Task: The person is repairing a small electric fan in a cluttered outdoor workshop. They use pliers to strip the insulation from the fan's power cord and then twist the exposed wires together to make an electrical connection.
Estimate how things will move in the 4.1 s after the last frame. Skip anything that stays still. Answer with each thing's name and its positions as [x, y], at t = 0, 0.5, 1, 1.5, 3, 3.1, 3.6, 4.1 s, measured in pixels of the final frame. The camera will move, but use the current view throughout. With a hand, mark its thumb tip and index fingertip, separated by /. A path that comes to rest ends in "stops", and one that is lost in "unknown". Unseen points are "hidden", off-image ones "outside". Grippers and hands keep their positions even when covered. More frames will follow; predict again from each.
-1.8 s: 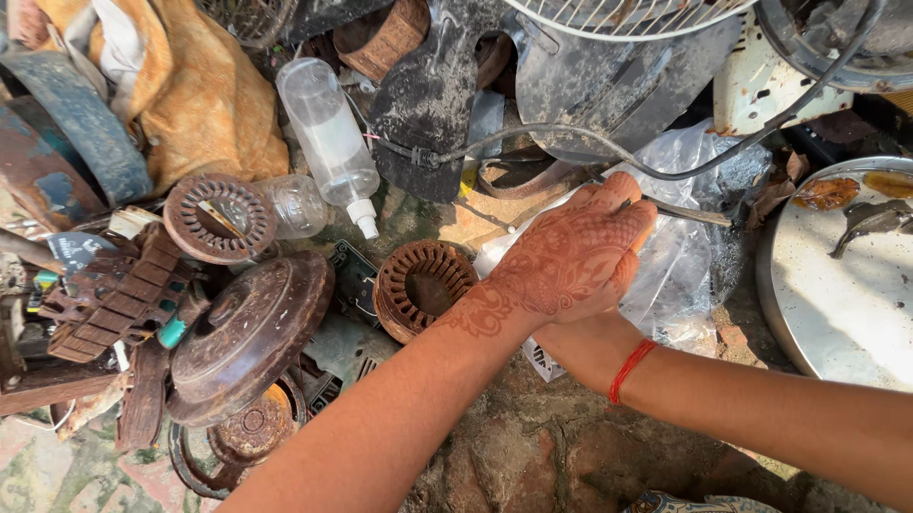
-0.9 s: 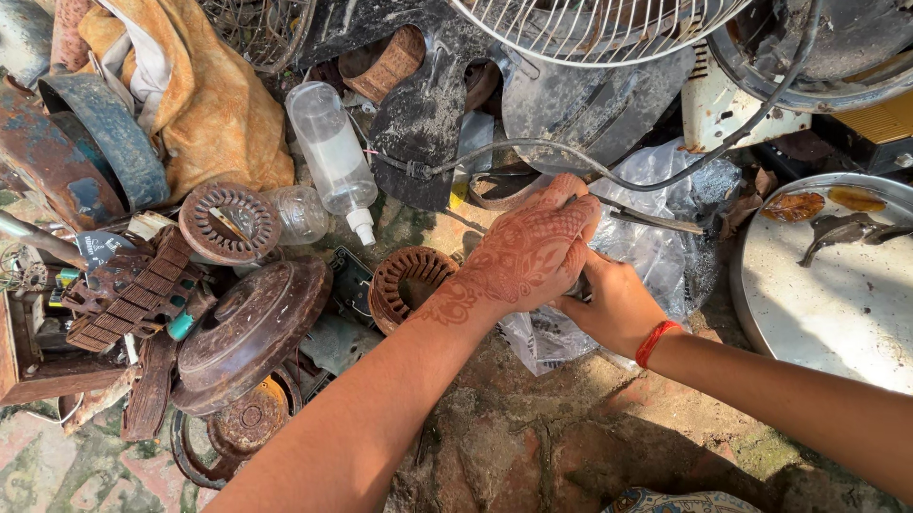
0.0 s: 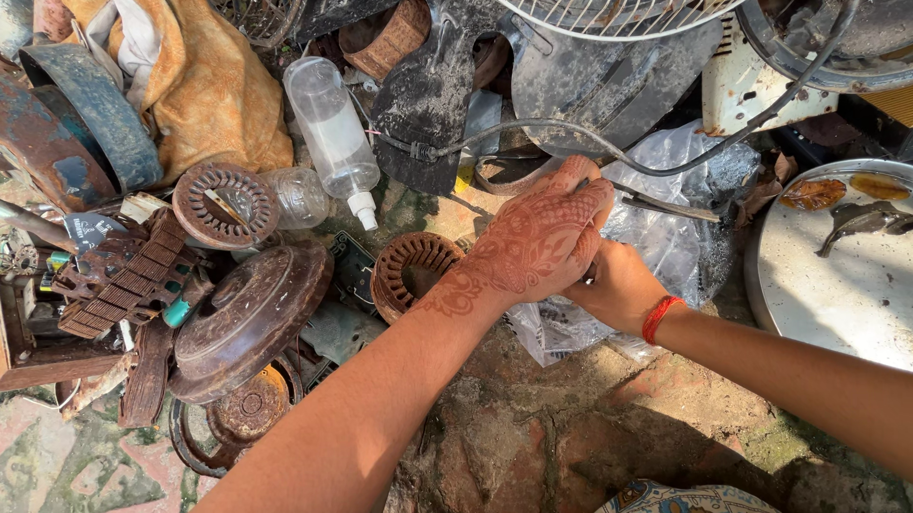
metal pliers: [616, 191] [616, 189] [621, 193] [613, 182] [641, 214] [642, 215] [611, 199] [612, 200]
left hand: [598, 221]/[596, 206] [594, 231]/[597, 211] [605, 223]/[608, 198] [575, 222]/[579, 206] [618, 261]/[635, 216] [624, 259]/[636, 214] [574, 244]/[583, 221] [578, 241]/[586, 221]
right hand: [557, 287]/[560, 261] [564, 279]/[548, 264] [543, 301]/[533, 300] [561, 304]/[549, 266] [558, 280]/[532, 271] [557, 280]/[535, 270] [558, 280]/[530, 280] [535, 287]/[516, 273]

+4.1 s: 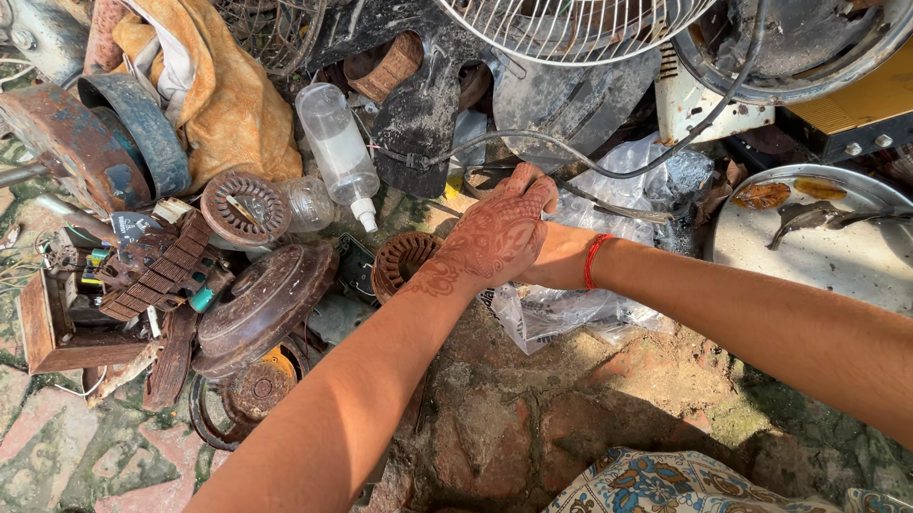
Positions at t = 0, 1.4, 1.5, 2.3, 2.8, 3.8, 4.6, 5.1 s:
metal pliers: [565, 190] [565, 190] [566, 191] [566, 191] [562, 193] [522, 186] [540, 192] [575, 200]
left hand: [538, 225]/[545, 207] [542, 233]/[548, 210] [540, 232]/[546, 211] [534, 229]/[544, 209] [538, 217]/[547, 170] [498, 206]/[496, 166] [516, 214]/[510, 187] [530, 238]/[561, 177]
right hand: [509, 273]/[493, 262] [522, 270]/[497, 266] [523, 271]/[497, 266] [513, 276]/[502, 265] [521, 274]/[506, 261] [576, 191]/[537, 201] [597, 205]/[565, 171] [586, 272]/[581, 239]

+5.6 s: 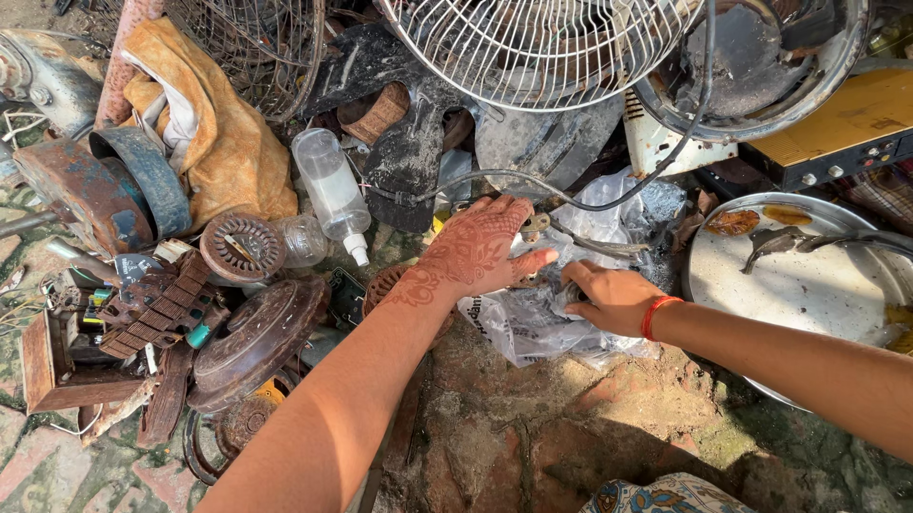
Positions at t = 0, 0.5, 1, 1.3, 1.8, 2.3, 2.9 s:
metal pliers: [539, 225] [555, 227] [561, 227] stops
left hand: [549, 255]/[526, 201] [564, 241]/[539, 213] [570, 240]/[548, 208] stops
right hand: [567, 308]/[569, 279] [544, 273]/[558, 261] [547, 271]/[552, 272] [546, 270]/[550, 277] [544, 268]/[545, 264] [546, 267]/[550, 267] [539, 270]/[540, 270]

